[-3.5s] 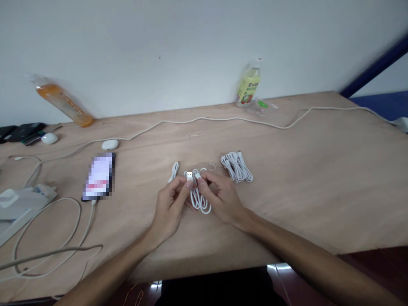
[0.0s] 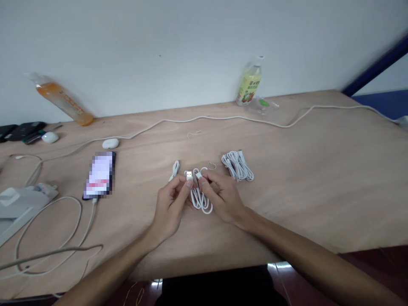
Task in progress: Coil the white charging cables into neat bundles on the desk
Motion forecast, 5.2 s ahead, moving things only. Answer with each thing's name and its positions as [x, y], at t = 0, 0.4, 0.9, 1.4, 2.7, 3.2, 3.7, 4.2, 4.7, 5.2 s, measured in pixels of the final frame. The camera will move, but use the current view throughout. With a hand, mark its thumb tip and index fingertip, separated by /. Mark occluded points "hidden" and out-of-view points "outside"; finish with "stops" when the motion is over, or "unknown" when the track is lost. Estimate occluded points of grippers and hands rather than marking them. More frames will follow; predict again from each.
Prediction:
left hand: [197, 179]/[197, 191] [196, 179]/[197, 191] [197, 180]/[196, 191] [198, 181]/[198, 191] [196, 180]/[200, 189] [196, 181]/[199, 189] [196, 180]/[198, 190] [197, 180]/[197, 191] [198, 181]/[196, 191] [190, 178]/[201, 178]
right hand: [198, 179]/[205, 193] [198, 179]/[205, 193] [198, 179]/[205, 193] [198, 179]/[206, 193] [197, 180]/[206, 193] [198, 179]/[207, 194] [197, 180]/[207, 193] [197, 180]/[206, 193] [194, 178]/[204, 192] [204, 171]/[204, 190]

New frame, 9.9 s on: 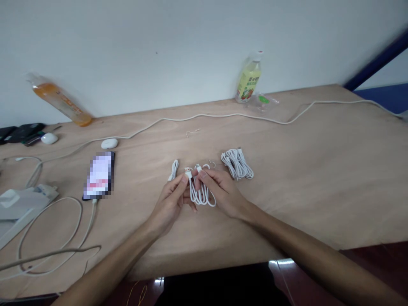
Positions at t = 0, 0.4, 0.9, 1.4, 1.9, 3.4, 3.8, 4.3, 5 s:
white USB charging cable: [200, 187] [201, 187] [200, 187] [200, 187] [201, 187] [200, 187] [200, 187] [195, 184] [189, 190]
left hand: [193, 175]/[202, 175] [192, 175]/[202, 174] [192, 175]/[202, 174] [191, 175]/[202, 174] [192, 175]/[202, 174] [192, 175]/[202, 175] [192, 175]/[202, 175] [189, 172]/[190, 176] [195, 177]/[200, 192]

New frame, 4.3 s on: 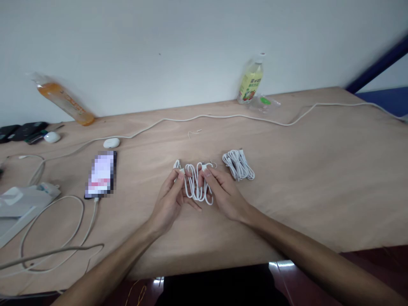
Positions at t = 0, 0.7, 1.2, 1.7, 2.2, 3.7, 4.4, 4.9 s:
white USB charging cable: [196, 184] [191, 190] [189, 181] [187, 178] [187, 178] [195, 174] [195, 171] [196, 171]
left hand: [191, 172]/[192, 176] [197, 177]/[202, 192] [196, 172]/[205, 163] [202, 181]/[199, 157] [204, 182]/[201, 161] [196, 177]/[204, 160] [188, 177]/[196, 155] [186, 178]/[198, 158]
right hand: [201, 169]/[201, 188] [201, 174]/[200, 196] [203, 171]/[202, 183] [204, 170]/[196, 171] [201, 168]/[196, 163] [201, 167]/[190, 172] [209, 161]/[194, 161] [210, 159]/[195, 158]

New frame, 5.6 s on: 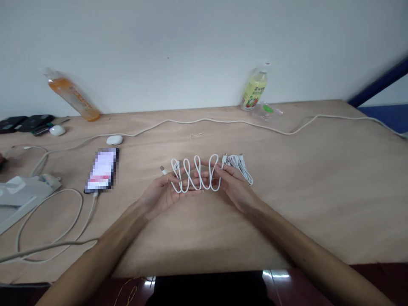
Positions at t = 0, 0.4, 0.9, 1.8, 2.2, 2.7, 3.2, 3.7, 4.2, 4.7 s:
left hand: [183, 181]/[197, 158] [182, 186]/[199, 160] [181, 188]/[202, 166] [181, 188]/[202, 171] [182, 188]/[202, 169] [182, 188]/[202, 173] [182, 189]/[203, 173] [182, 190]/[202, 170] [185, 185]/[198, 162] [183, 189]/[200, 164]
right hand: [209, 163]/[195, 161] [210, 164]/[196, 162] [210, 164]/[197, 161] [209, 166]/[199, 168] stops

